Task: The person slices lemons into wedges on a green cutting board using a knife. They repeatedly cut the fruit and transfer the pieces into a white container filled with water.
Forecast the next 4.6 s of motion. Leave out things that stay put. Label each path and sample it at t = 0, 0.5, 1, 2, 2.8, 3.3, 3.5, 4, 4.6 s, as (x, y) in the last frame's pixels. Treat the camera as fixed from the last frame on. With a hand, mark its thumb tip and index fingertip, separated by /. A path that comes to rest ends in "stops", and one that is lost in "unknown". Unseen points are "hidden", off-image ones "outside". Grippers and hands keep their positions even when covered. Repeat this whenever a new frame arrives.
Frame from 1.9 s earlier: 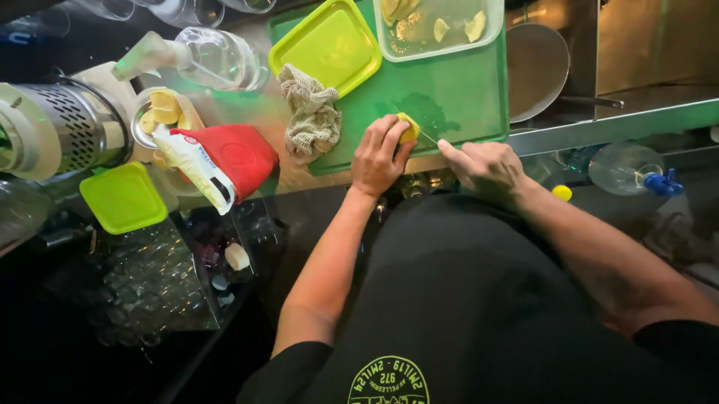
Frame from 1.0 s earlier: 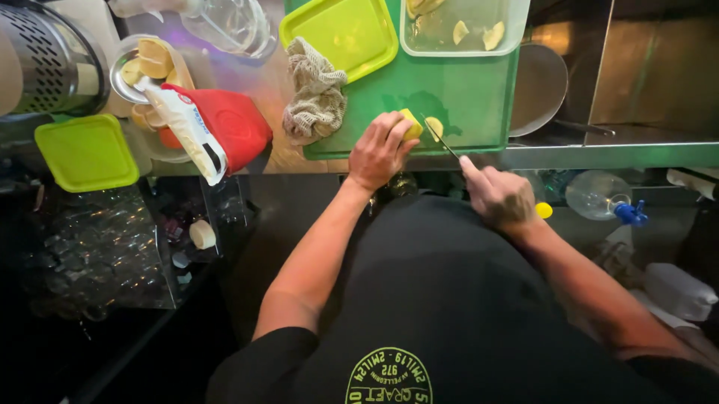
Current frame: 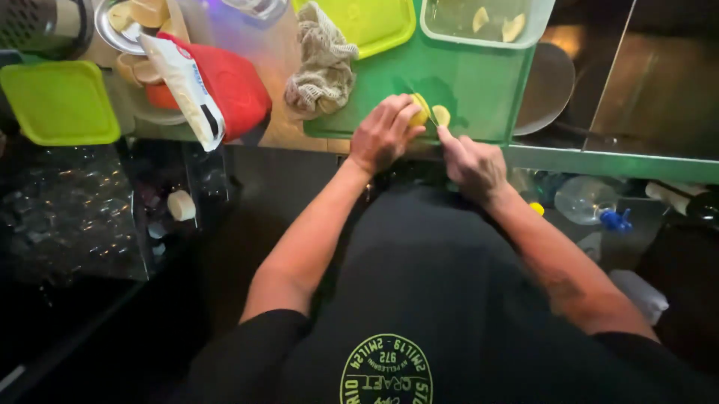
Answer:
small knife: (434, 119) (447, 145) (435, 129) (444, 144) (437, 129) (440, 144) (434, 139) (425, 128) (440, 143)
left hand: (428, 131)/(418, 108) (427, 131)/(418, 110) (428, 133)/(417, 113) (425, 132)/(414, 117) (426, 133)/(414, 116) (424, 135)/(413, 121) stops
right hand: (453, 152)/(439, 135) (466, 169)/(454, 152) (450, 149)/(436, 135) (463, 169)/(449, 152) (450, 157)/(437, 140) (454, 168)/(445, 151) (447, 165)/(435, 147) (441, 159)/(429, 140) (450, 171)/(445, 152)

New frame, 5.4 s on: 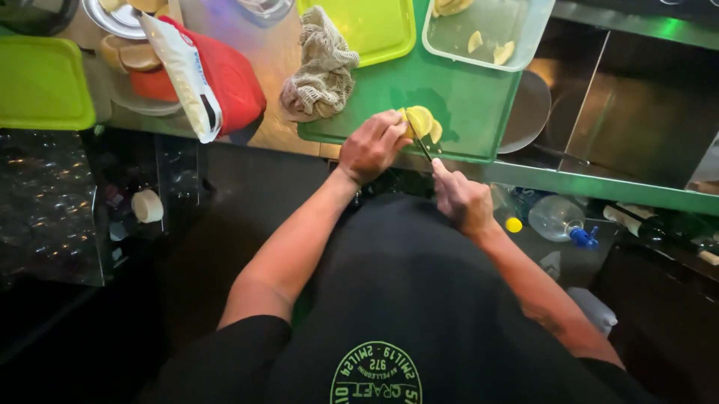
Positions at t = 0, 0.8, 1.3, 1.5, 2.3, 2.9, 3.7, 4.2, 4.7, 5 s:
small knife: (427, 153) (425, 147) (421, 144) (425, 144) (412, 136) (420, 146) (406, 139) (419, 145) (412, 148) (412, 143)
right hand: (439, 178)/(433, 161) (433, 169)/(423, 151) (430, 169)/(424, 151) (433, 169)/(429, 150) (422, 162)/(412, 142) (428, 169)/(422, 151) (419, 162)/(409, 143) (427, 167)/(420, 150) (423, 169)/(416, 154) (422, 168)/(413, 151)

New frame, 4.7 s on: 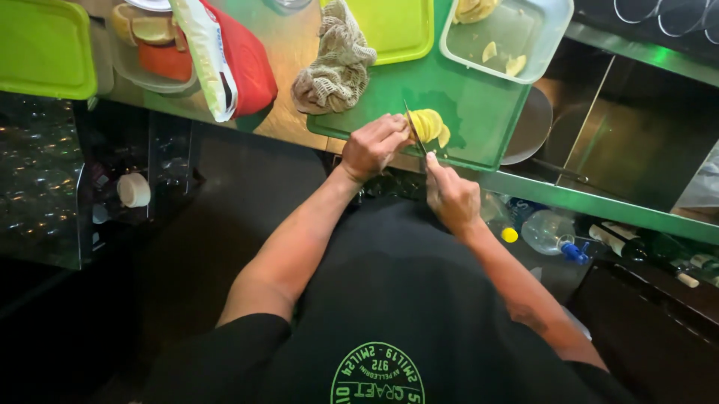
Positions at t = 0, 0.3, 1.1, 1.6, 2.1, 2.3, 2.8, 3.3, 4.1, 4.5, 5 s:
small knife: (422, 147) (423, 142) (422, 153) (445, 186) (513, 176) (504, 178) (476, 156) (458, 140) (447, 129) (447, 130) (441, 114)
lemon: (425, 126) (426, 125) (424, 126) (425, 123) (433, 122) (431, 122) (419, 117) (435, 111) stops
left hand: (415, 135)/(411, 131) (415, 133)/(413, 131) (414, 135)/(410, 132) (418, 139)/(414, 116) (444, 133)/(455, 105) (439, 139)/(450, 118) (409, 128)/(438, 108) (439, 128)/(445, 93) (437, 127)/(436, 103) stops
right hand: (431, 169)/(425, 153) (430, 168)/(423, 150) (429, 172)/(420, 152) (459, 214)/(456, 207) (509, 202)/(517, 190) (501, 202)/(507, 188) (473, 181)/(477, 163) (455, 163)/(459, 142) (448, 154)/(449, 132) (446, 152)/(446, 136) (441, 142)/(440, 130)

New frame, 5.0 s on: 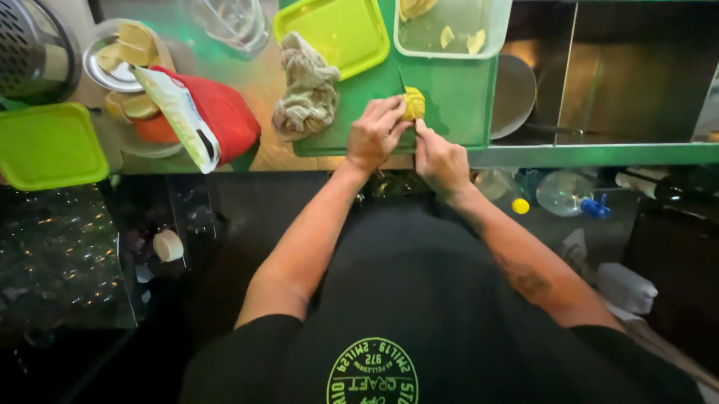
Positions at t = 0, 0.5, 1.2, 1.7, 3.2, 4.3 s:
small knife: (413, 112) (425, 149) (485, 156) (473, 144) (448, 134) (473, 130)
lemon: (411, 105) (409, 106) (432, 34) stops
left hand: (412, 122)/(405, 105) (409, 114)/(400, 96) (441, 142)/(439, 76) (422, 137)/(427, 125) (404, 142)/(407, 123) (89, 157)/(87, 148)
right hand: (420, 139)/(417, 128) (431, 173)/(427, 162) (513, 175)/(499, 167) (501, 159)/(485, 149) (473, 142)/(466, 139) (490, 154)/(489, 141)

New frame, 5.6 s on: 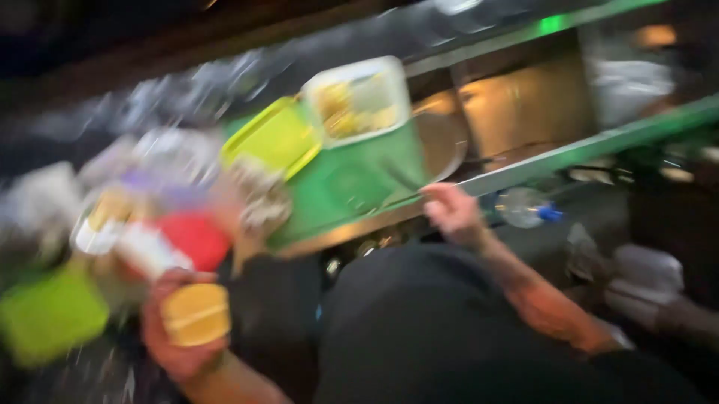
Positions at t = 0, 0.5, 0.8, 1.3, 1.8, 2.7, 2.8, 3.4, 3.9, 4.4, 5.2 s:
small knife: (411, 185) (398, 206) (378, 200) (366, 209) (354, 199) (373, 202) (380, 199) (392, 186) (404, 189) (419, 185) (367, 207)
lemon: (197, 314) (328, 202) (337, 193) stops
lemon end piece: hidden hidden hidden hidden hidden (341, 183) (341, 183) (316, 248) (293, 307) hidden hidden
left hand: (228, 338)/(175, 288) (350, 212)/(332, 184) (346, 210)/(332, 189) (341, 206)/(336, 188) (339, 205)/(334, 187) (344, 206)/(332, 189) (342, 198)/(330, 182) (346, 191)/(349, 195) (292, 307)/(294, 302) (268, 282)/(267, 271) (343, 209)/(335, 197)
right hand: (429, 205)/(422, 194) (409, 218)/(411, 221) (390, 224)/(388, 213) (386, 224)/(371, 210) (374, 211)/(358, 200) (396, 219)/(385, 207) (401, 214)/(390, 204) (409, 198)/(401, 193) (419, 198)/(411, 190) (430, 196)/(425, 184) (391, 222)/(378, 208)

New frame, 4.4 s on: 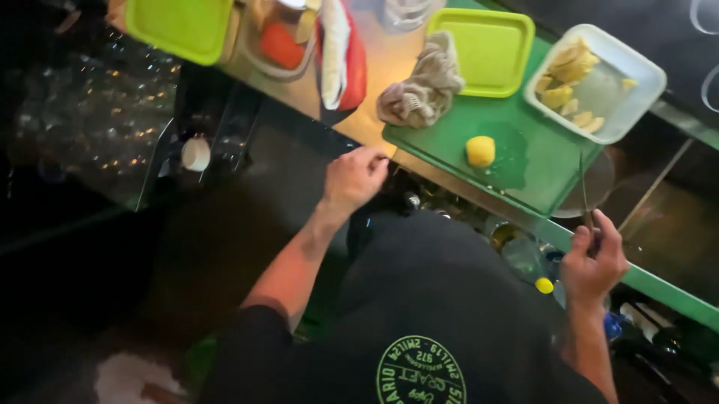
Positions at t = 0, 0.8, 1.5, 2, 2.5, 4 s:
small knife: (588, 208) (526, 183) (510, 157) (507, 184) (514, 182) (508, 176)
left hand: (379, 159)/(384, 150) (491, 164)/(501, 148) (496, 162)/(507, 146) (494, 162)/(507, 145) (496, 159)/(507, 146) (491, 163)/(498, 147)
right hand: (585, 225)/(596, 212) (530, 213)/(535, 192) (511, 186)/(512, 162) (514, 214)/(513, 189) (521, 215)/(520, 191) (513, 206)/(511, 182)

